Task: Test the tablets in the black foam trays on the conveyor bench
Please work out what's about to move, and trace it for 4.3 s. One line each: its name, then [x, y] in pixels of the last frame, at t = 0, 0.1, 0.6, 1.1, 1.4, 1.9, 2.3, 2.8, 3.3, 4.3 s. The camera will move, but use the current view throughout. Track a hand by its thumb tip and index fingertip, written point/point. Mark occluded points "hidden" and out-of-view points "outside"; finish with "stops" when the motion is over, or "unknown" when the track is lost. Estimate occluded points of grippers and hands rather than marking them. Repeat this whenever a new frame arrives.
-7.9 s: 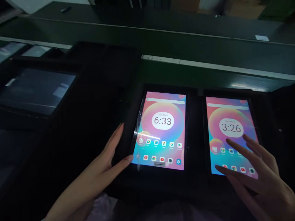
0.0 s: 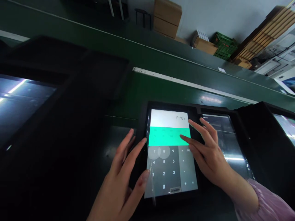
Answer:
left hand: [145, 165]/[145, 140] [144, 164]/[144, 140] [137, 156]/[138, 139] unknown
right hand: [190, 144]/[180, 137] [190, 144]/[179, 138] [213, 141]/[199, 131] [234, 137]/[221, 129] [251, 141]/[236, 132] [249, 141]/[234, 135] [235, 148]/[222, 148] [225, 158]/[213, 157] [239, 148]/[230, 149] unknown

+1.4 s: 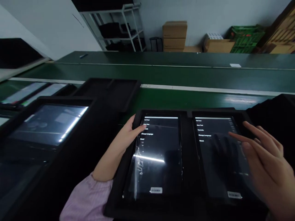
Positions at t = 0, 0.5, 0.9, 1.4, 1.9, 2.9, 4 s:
left hand: [148, 122]/[144, 114] [144, 122]/[140, 113] [141, 122]/[141, 113] [140, 125]/[140, 114] [147, 127]/[141, 112] [146, 117]/[138, 106] [142, 120]/[139, 107]
right hand: [244, 146]/[228, 135] [239, 145]/[224, 139] [223, 154]/[210, 153] [214, 165]/[203, 164] [229, 154]/[216, 155] unknown

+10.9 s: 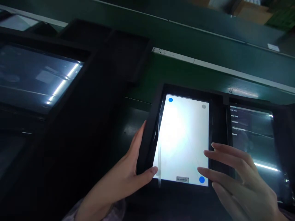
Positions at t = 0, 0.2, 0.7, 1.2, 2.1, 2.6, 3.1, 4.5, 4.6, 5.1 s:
left hand: [157, 162]/[142, 120] [157, 163]/[142, 121] [157, 148]/[145, 119] [136, 120]/[137, 113] [137, 120]/[138, 114] [136, 121]/[139, 115] [137, 120]/[139, 116] [128, 122]/[125, 136] [129, 122]/[126, 136] [128, 123]/[127, 135]
right hand: [212, 177]/[198, 171] [211, 179]/[198, 172] [193, 189]/[182, 190] [197, 192]/[184, 192] [209, 158]/[198, 149] [203, 163]/[193, 151] [216, 153]/[202, 147] [229, 178]/[211, 188] [227, 177]/[212, 188] [229, 162]/[212, 166]

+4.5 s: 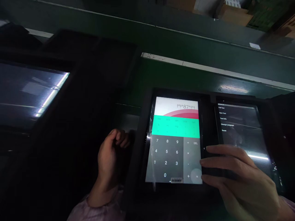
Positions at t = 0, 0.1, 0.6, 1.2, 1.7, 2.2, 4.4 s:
left hand: [120, 129]/[117, 143] [121, 128]/[118, 142] [120, 129]/[119, 141] [120, 130]/[120, 142] [121, 130]/[121, 141] [122, 130]/[121, 141] [142, 152]/[147, 135]
right hand: [218, 173]/[203, 186] [217, 173]/[205, 185] [218, 158]/[203, 164] [209, 149]/[198, 144] [206, 149]/[195, 145] [205, 150]/[195, 145] [218, 134]/[202, 132]

